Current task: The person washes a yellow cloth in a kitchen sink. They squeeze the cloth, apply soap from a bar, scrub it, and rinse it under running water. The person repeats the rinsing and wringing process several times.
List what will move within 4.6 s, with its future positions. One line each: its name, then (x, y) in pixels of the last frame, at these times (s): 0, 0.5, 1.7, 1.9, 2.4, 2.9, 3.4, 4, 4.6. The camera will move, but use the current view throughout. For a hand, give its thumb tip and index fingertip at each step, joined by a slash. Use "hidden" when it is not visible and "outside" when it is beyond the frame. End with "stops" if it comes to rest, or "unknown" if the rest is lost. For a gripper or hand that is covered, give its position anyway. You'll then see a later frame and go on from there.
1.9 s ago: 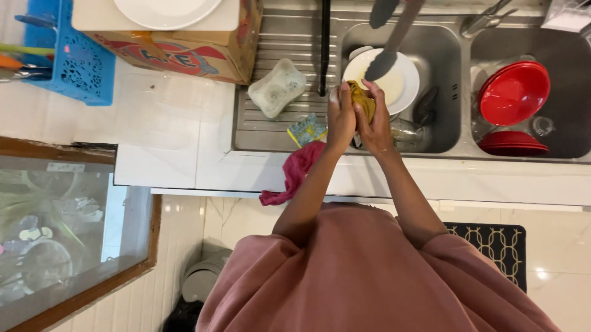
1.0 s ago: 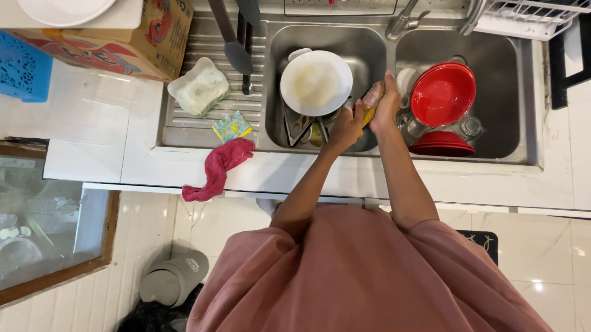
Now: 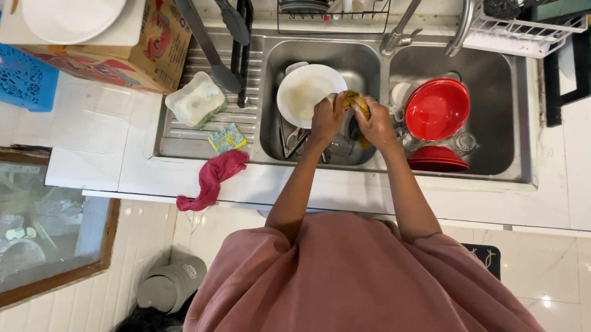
yellow cloth: (357, 104) (351, 113) (358, 112) (357, 109) (358, 114) (356, 90) (345, 104) (351, 114) (350, 111)
left hand: (341, 91)/(341, 97) (343, 110)/(335, 105) (360, 91)/(353, 86) (349, 77)/(355, 81) (362, 92)/(362, 89) (348, 82)/(347, 76) (321, 80)/(326, 76) (348, 89)/(353, 97) (341, 89)/(349, 91)
right hand: (354, 107)/(359, 98) (361, 110)/(356, 107) (375, 81)/(364, 89) (380, 80)/(368, 82) (375, 91)/(370, 86) (355, 99)/(352, 90) (355, 103)/(353, 99) (362, 91)/(358, 110) (365, 78)/(354, 92)

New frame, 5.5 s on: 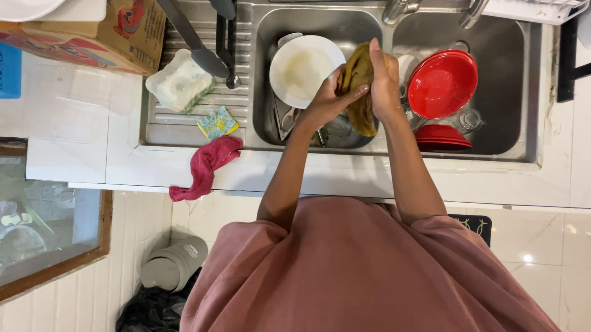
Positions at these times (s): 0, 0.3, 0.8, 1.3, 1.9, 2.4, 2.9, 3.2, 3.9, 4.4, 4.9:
yellow cloth: (359, 88) (350, 89) (343, 70) (349, 87) (354, 68) (353, 82) (354, 86) (365, 70) (337, 81) (314, 115) (326, 106)
left hand: (366, 90)/(361, 72) (349, 62)/(355, 60) (319, 57)/(318, 51) (303, 67)/(297, 55) (283, 51)/(281, 41) (280, 58)/(284, 57) (288, 67)/(291, 63) (296, 73)/(287, 47) (334, 69)/(329, 53) (306, 94)/(317, 86) (309, 108)/(311, 72)
right hand: (375, 45)/(367, 68) (348, 62)/(354, 43) (388, 63)/(389, 71) (404, 76)/(416, 60) (429, 43)/(449, 27) (425, 50)/(439, 48) (428, 54)/(445, 50) (434, 48)/(437, 51) (341, 95)/(338, 79) (333, 103)/(332, 96) (350, 97)/(353, 81)

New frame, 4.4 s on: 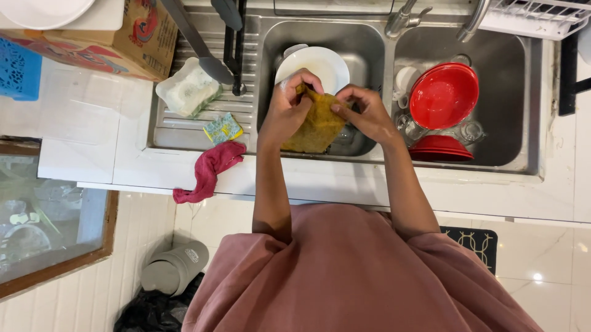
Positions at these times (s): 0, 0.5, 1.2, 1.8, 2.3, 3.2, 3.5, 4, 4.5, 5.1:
yellow cloth: (316, 122) (328, 114) (313, 116) (341, 107) (342, 94) (360, 115) (359, 101) (345, 101) (343, 102) (345, 134)
left hand: (309, 101)/(319, 94) (311, 115)/(314, 80) (303, 106)/(310, 102) (312, 84)/(320, 86) (333, 79)/(337, 75) (331, 96)/(318, 84) (357, 101)/(356, 97) (337, 98)/(341, 111) (353, 110)/(358, 105) (359, 115)/(354, 130)
right hand: (335, 111)/(334, 104) (352, 105)/(354, 90) (338, 118)/(334, 104) (372, 81)/(365, 82) (352, 109)/(350, 91) (380, 97)/(375, 88) (363, 95)/(362, 83) (355, 101)/(352, 114) (350, 122)/(351, 106) (349, 117)/(356, 99)

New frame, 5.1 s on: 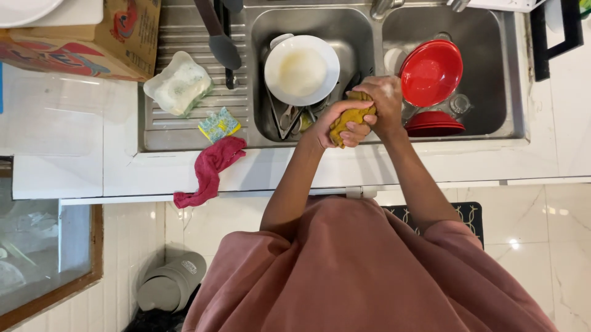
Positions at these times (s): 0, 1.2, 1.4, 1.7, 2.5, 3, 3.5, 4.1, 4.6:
yellow cloth: (351, 120) (360, 103) (360, 96) (355, 82) (345, 103) (353, 101) (356, 102) (351, 83) (347, 109)
left hand: (365, 99)/(361, 114) (374, 100)/(353, 97) (373, 98)/(354, 91) (377, 86)/(356, 82) (357, 123)/(341, 113) (342, 104)/(342, 98) (345, 109)/(342, 98) (347, 96)/(338, 83) (347, 108)/(344, 112)
right hand: (352, 103)/(359, 83) (349, 106)/(358, 115) (351, 99)/(358, 111) (350, 97)/(357, 103) (359, 105)/(357, 96) (357, 115)/(356, 111) (351, 123)/(351, 115) (367, 57)/(359, 53) (368, 60)/(374, 84)

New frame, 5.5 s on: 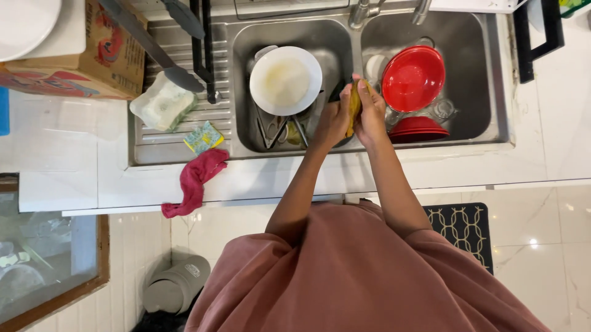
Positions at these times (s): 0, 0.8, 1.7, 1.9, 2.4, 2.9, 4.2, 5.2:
yellow cloth: (354, 107) (349, 85) (369, 101) (385, 83) (399, 87) (431, 90) (453, 92) (448, 108)
left hand: (345, 89)/(350, 114) (348, 87)/(348, 87) (354, 87)/(365, 87) (386, 91)/(382, 77) (391, 86)/(390, 77) (416, 84)/(418, 92) (441, 95)/(436, 95) (449, 80)/(439, 84)
right hand: (364, 82)/(354, 75) (369, 96)/(360, 85) (371, 93)/(369, 81) (387, 78)/(387, 62) (426, 83)/(415, 91) (459, 73)/(444, 82) (469, 90)/(482, 72) (431, 109)/(439, 84)

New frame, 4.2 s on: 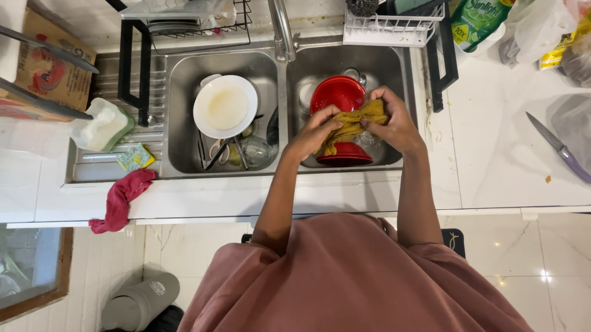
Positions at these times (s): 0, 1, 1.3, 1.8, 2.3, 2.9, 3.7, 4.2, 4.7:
yellow cloth: (353, 123) (345, 139) (345, 138) (383, 120) (368, 127) (361, 131) (365, 128) (369, 127) (366, 120)
left hand: (345, 125)/(344, 125) (337, 114)/(330, 118) (355, 138)/(339, 124) (340, 120)/(332, 98) (360, 120)/(359, 111) (354, 112)/(351, 113) (354, 127)/(344, 124) (337, 120)/(327, 121) (324, 107)/(329, 110)
right hand: (362, 122)/(371, 105) (335, 138)/(338, 116) (343, 140)/(342, 127) (392, 104)/(392, 102) (374, 116)/(376, 109) (365, 117)/(367, 110) (392, 101)/(390, 100) (412, 92)/(406, 90) (416, 89)/(409, 89)

